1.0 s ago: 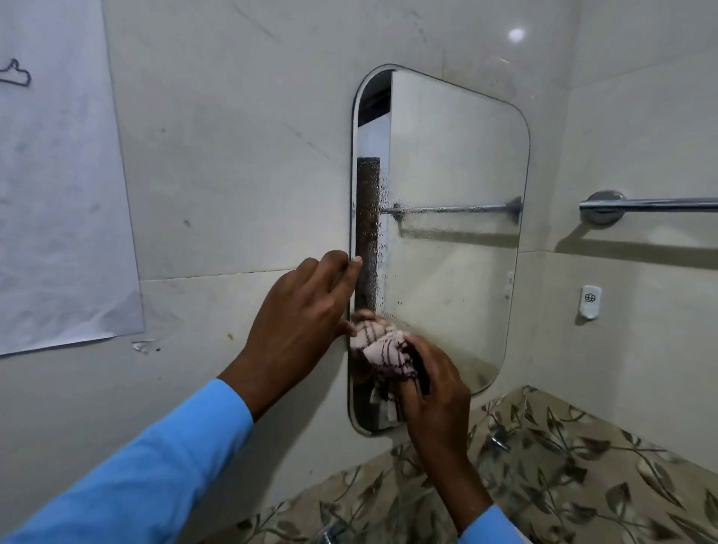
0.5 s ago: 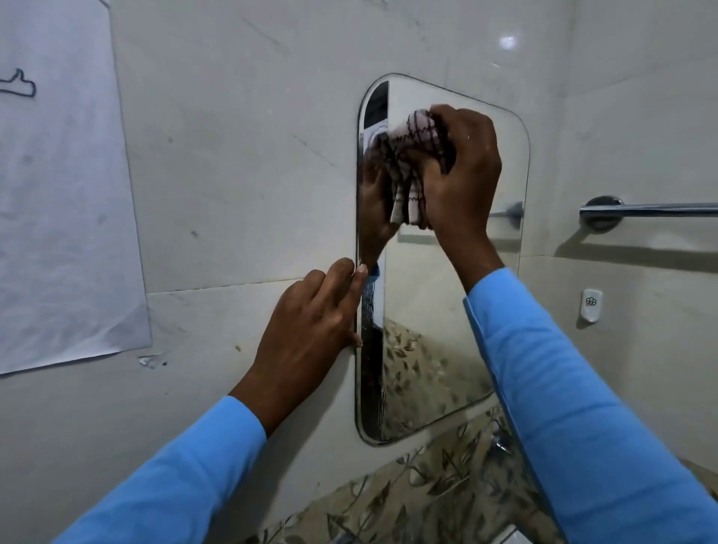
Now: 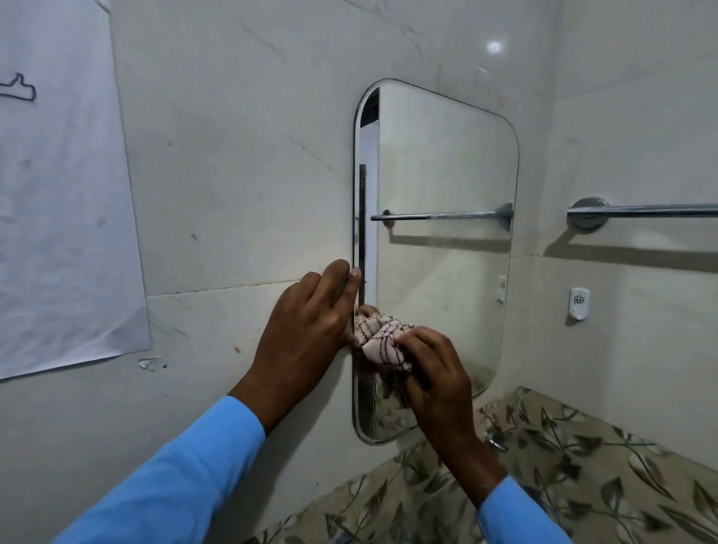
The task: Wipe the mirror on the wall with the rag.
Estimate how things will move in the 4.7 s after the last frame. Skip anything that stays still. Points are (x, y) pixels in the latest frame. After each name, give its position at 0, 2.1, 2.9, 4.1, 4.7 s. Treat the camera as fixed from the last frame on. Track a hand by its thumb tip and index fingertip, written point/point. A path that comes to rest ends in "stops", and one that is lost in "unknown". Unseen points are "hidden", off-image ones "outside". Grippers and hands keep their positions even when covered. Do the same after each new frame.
pink checked rag: (387, 345) (467, 174) (494, 210) (384, 275) (514, 287)
left hand: (344, 343)/(342, 272) (347, 343)/(341, 274) (351, 337)/(338, 271) (347, 337)/(338, 277) (357, 326)/(339, 270)
right hand: (410, 362)/(402, 332) (464, 163)/(491, 142) (492, 209)/(510, 187) (398, 286)/(408, 248) (512, 283)/(531, 270)

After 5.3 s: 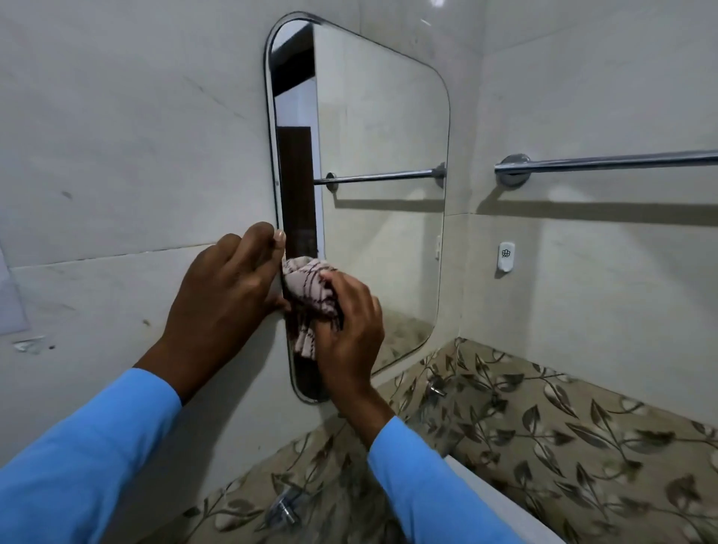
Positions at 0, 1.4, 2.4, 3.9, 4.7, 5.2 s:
pink checked rag: (314, 290) (321, 369) (318, 354) (349, 166) (352, 159) (302, 254)
right hand: (329, 315)/(328, 276) (328, 398)/(338, 358) (328, 371)/(331, 340) (364, 179)/(354, 134) (370, 180)/(367, 130) (321, 276)/(307, 231)

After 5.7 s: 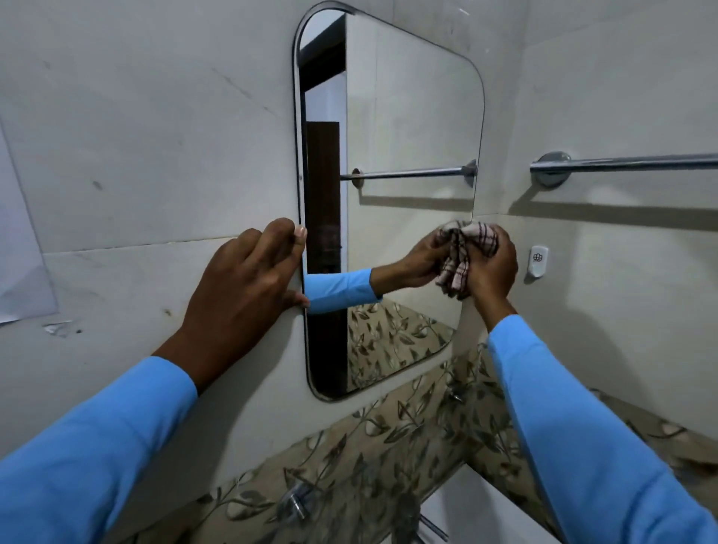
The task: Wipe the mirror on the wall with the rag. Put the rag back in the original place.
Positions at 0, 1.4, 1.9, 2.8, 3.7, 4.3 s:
pink checked rag: (472, 249) (420, 109) (354, 332) (379, 491) outside outside
left hand: (305, 290)/(285, 229) (300, 302)/(288, 231) (296, 302)/(287, 232) (331, 392)/(336, 335) outside outside
right hand: (467, 245)/(483, 230) (431, 121)/(431, 77) (366, 346)/(356, 318) (373, 448)/(361, 425) outside outside

